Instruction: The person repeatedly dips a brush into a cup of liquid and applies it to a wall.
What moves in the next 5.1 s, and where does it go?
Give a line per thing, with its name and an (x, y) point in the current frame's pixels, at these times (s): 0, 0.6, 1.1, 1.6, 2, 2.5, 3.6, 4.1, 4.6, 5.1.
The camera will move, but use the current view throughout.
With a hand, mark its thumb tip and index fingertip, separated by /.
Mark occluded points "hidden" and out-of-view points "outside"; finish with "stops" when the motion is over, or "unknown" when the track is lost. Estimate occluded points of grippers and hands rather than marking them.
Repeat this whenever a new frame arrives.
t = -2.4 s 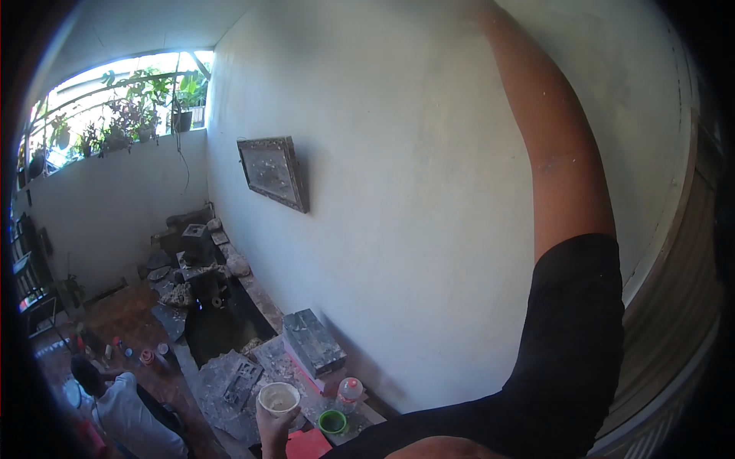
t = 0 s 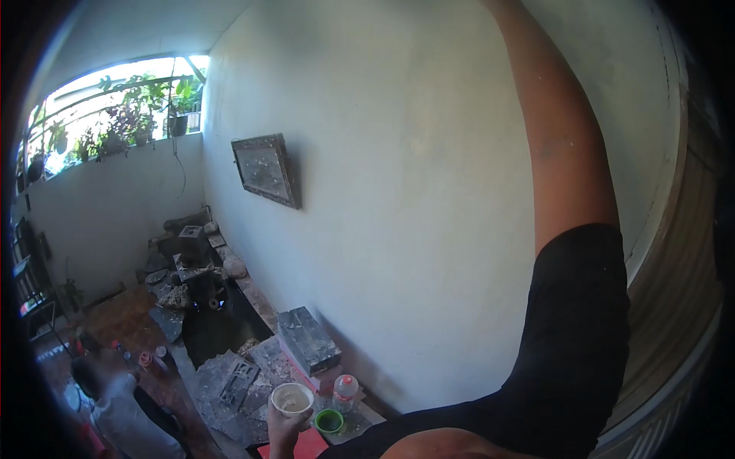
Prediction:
white plastic paint cup: (292, 400) (270, 397) (295, 429) (311, 432) (308, 428) (314, 415) hidden (294, 409) (306, 405) (307, 405)
paintbrush with red-tipped handle: hidden (397, 209) (312, 431) (315, 449) (323, 426) (345, 412) hidden (410, 281) (408, 271) (407, 262)
left hand: (311, 411)/(290, 392) (287, 413)/(273, 384) (310, 442)/(291, 415) (324, 453)/(305, 420) (321, 440)/(305, 416) (322, 427)/(304, 403) unknown
right hand: outside (377, 218)/(375, 201) (329, 438)/(326, 433) (316, 451)/(309, 446) (333, 422)/(330, 420) (350, 408)/(347, 409) unknown

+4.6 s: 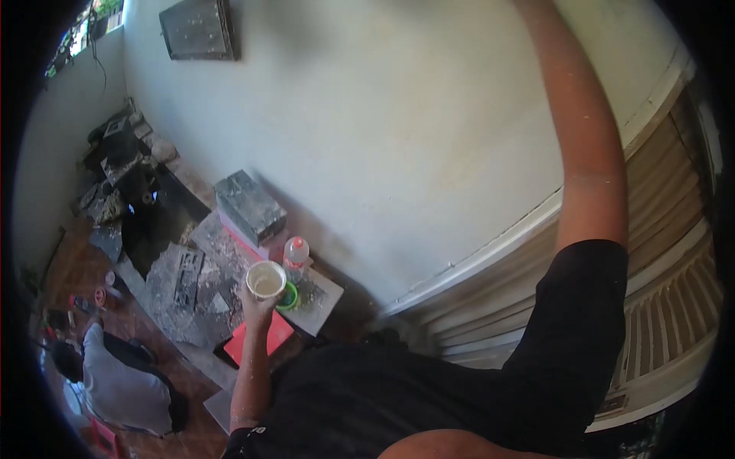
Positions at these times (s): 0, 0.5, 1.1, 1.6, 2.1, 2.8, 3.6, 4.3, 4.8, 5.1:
white plastic paint cup: (265, 280) (267, 280) (262, 286) (244, 308) (240, 334) (244, 334) (243, 336) (262, 328) (274, 315) (290, 303)
paintbrush with red-tipped handle: (374, 110) (373, 100) (368, 117) (364, 130) (377, 133) (395, 138) (367, 267) (341, 284) (312, 314) (313, 308)
left hand: (283, 292)/(261, 269) (282, 293)/(261, 271) (279, 300)/(255, 276) (262, 320)/(237, 296) (258, 344)/(230, 323) (262, 346)/(236, 322) (261, 348)/(236, 326) (280, 339)/(249, 315) (288, 318)/(265, 301) (303, 313)/(283, 290)
right hand: outside (361, 124)/(370, 112) outside (356, 157)/(360, 155) outside/(482, 2) (396, 137)/(406, 136) (365, 272)/(366, 273) (352, 277)/(346, 279) (314, 306)/(320, 314) (306, 306)/(308, 307)

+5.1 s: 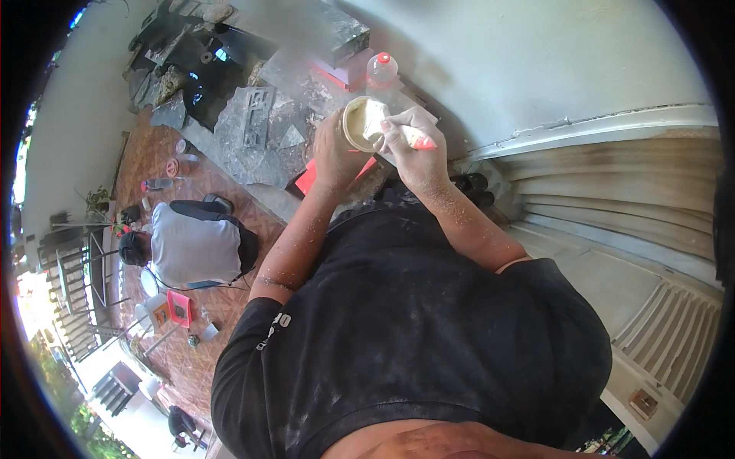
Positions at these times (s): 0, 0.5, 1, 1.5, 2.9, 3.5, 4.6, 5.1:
white plastic paint cup: (364, 124) (377, 103) (409, 115) (405, 78) (390, 112) (396, 12) (378, 70) (379, 57)
paintbrush with red-tipped handle: (393, 129) (421, 96) (462, 84) (442, 68) (436, 103) outside hidden hidden
left hand: (381, 137)/(355, 106) (378, 137)/(389, 81) (387, 133)/(420, 109) (415, 108)/(405, 59) (382, 116)/(380, 90) (415, 36)/outside (397, 95)/(352, 53) (397, 78)/(357, 44)
right hand: (383, 125)/(386, 127) (416, 101)/(423, 90) (464, 98)/(453, 87) (440, 76)/(437, 74) (450, 98)/(458, 108) (543, 1)/(546, 12) unknown

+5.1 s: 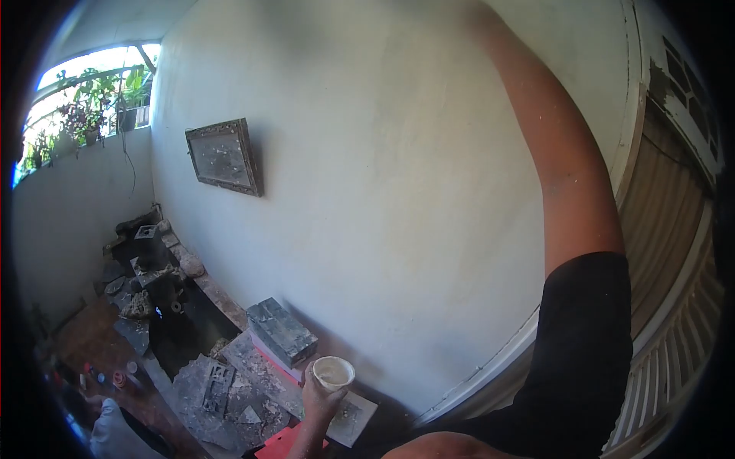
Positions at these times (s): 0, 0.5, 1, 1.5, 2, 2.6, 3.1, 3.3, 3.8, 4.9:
white plastic paint cup: (333, 373) (329, 361) (324, 353) (312, 360) (322, 357) (314, 355) (314, 355) (314, 355) (324, 349) (338, 384)
paintbrush with red-tipped handle: (409, 205) (420, 203) (430, 53) (411, 85) (417, 79) (424, 71) (465, 46) (480, 37) (518, 18) (467, 73)
left hand: (346, 386)/(318, 363) (345, 375)/(316, 352) (340, 364)/(313, 345) (329, 369)/(303, 353) (338, 367)/(311, 348) (332, 365)/(305, 348) unknown
right hand: (444, 20)/(455, 20) (426, 208)/(429, 200) (424, 48)/(429, 44) (412, 92)/(415, 91) (422, 19)/(434, 18) (424, 32)/(428, 27) unknown

